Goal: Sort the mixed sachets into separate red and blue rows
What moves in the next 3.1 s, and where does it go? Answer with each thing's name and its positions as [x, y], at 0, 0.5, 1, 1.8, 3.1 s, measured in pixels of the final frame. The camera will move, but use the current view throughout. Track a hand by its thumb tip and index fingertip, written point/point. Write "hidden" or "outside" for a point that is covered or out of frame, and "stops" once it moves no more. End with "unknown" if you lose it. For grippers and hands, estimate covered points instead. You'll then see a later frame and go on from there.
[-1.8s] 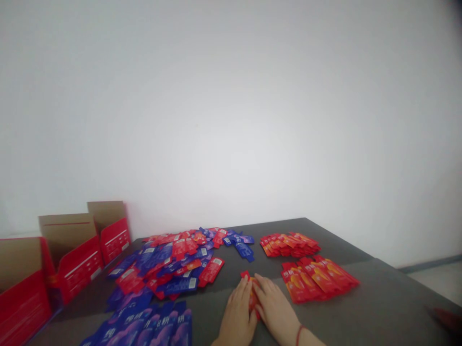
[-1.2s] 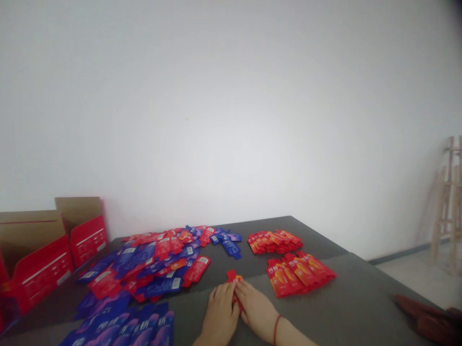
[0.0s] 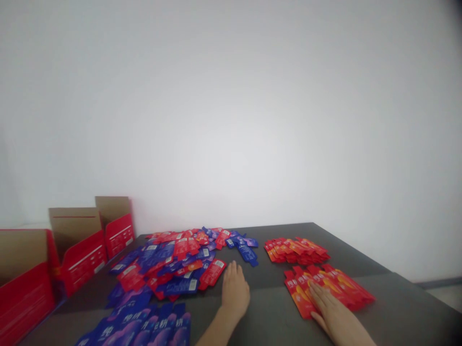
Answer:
red sachet: [212, 273] [220, 270] [228, 273] outside outside
left hand: [243, 286]/[240, 269] [218, 278]/[219, 270] [220, 283]/[225, 278] [249, 344]/[252, 337] [247, 339]/[250, 332]
right hand: [310, 314]/[307, 292] [312, 318]/[307, 291] [307, 314]/[295, 289] [268, 320]/[262, 323] outside/[264, 344]

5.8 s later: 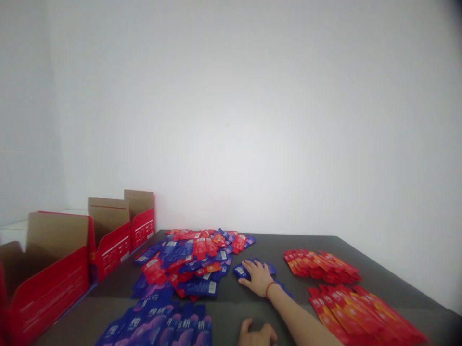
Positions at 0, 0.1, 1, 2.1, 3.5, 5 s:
blue sachet: [276, 284] [265, 291] [279, 340] outside [165, 340] hidden
blue sachet: [266, 268] [264, 276] [258, 290] [258, 290] [258, 290] outside
blue sachet: [243, 271] [239, 283] [238, 299] stops
right hand: [239, 282]/[241, 264] [238, 297]/[239, 272] [289, 323]/[281, 307] outside/[255, 335] [197, 330]/[200, 297] [280, 330]/[274, 344]

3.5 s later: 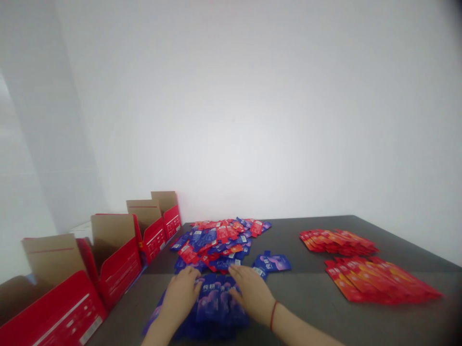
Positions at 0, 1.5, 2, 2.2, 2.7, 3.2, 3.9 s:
blue sachet: [277, 262] [293, 309] [195, 303] [183, 308] [187, 305] hidden hidden
blue sachet: [259, 270] [259, 270] [259, 270] [259, 270] [259, 270] [259, 270] [277, 290]
left hand: [200, 284]/[204, 280] [243, 294]/[244, 301] [183, 285]/[191, 283] [182, 284]/[190, 284] [188, 287]/[195, 284] [193, 291]/[200, 284] [278, 339]/[272, 285]
right hand: [231, 292]/[229, 269] [299, 289]/[295, 300] [216, 294]/[205, 280] [190, 312]/[186, 298] [186, 320]/[187, 297] [222, 285]/[221, 267] [289, 303]/[276, 292]

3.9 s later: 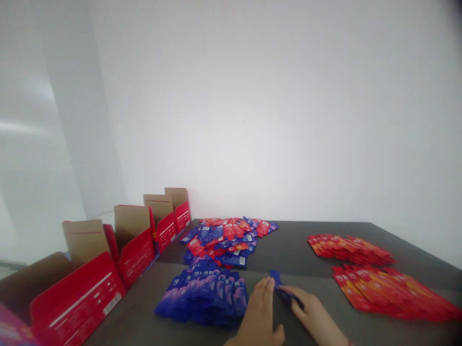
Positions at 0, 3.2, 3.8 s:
left hand: [277, 336]/[274, 284] [175, 316]/[172, 289] [204, 264]/[200, 242]
right hand: [290, 303]/[278, 291] outside/[247, 315] [234, 272]/[228, 245]

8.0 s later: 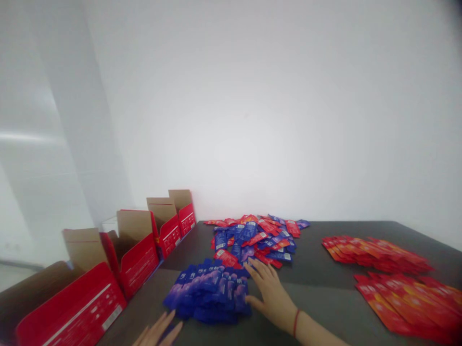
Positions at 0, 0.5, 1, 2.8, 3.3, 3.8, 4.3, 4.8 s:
blue sachet: hidden hidden hidden outside [166, 318] hidden hidden hidden
blue sachet: hidden hidden hidden [190, 341] [193, 322] hidden hidden hidden
red sachet: [269, 259] [269, 259] [269, 259] [269, 259] [269, 259] [266, 262] [306, 294] [321, 324]
right hand: [248, 300]/[244, 265] [268, 265]/[267, 246] [292, 261]/[290, 265] outside [255, 274]/[249, 266] [292, 263]/[285, 266] [308, 291]/[297, 270] [316, 316]/[300, 295]

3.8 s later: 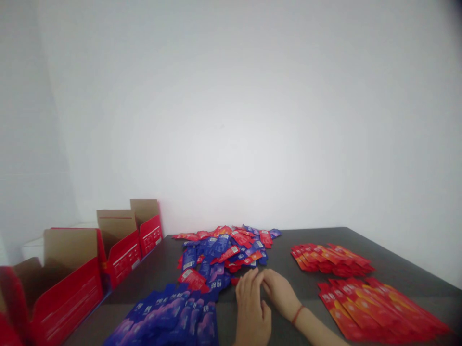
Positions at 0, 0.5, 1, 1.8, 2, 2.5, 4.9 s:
red sachet: [238, 282] [277, 316] outside [371, 321] [394, 300] [383, 292] hidden
left hand: [261, 309]/[265, 280] [266, 309]/[266, 291] [288, 331]/[291, 310] [282, 311]/[286, 302] [286, 313]/[288, 303] [288, 315]/[290, 306] [196, 253]/[192, 251]
right hand: [264, 280]/[257, 284] [278, 311]/[268, 288] [286, 338]/[271, 315] outside/[363, 311] [415, 303]/[384, 280] [390, 302]/[371, 289] [201, 287]/[192, 274]

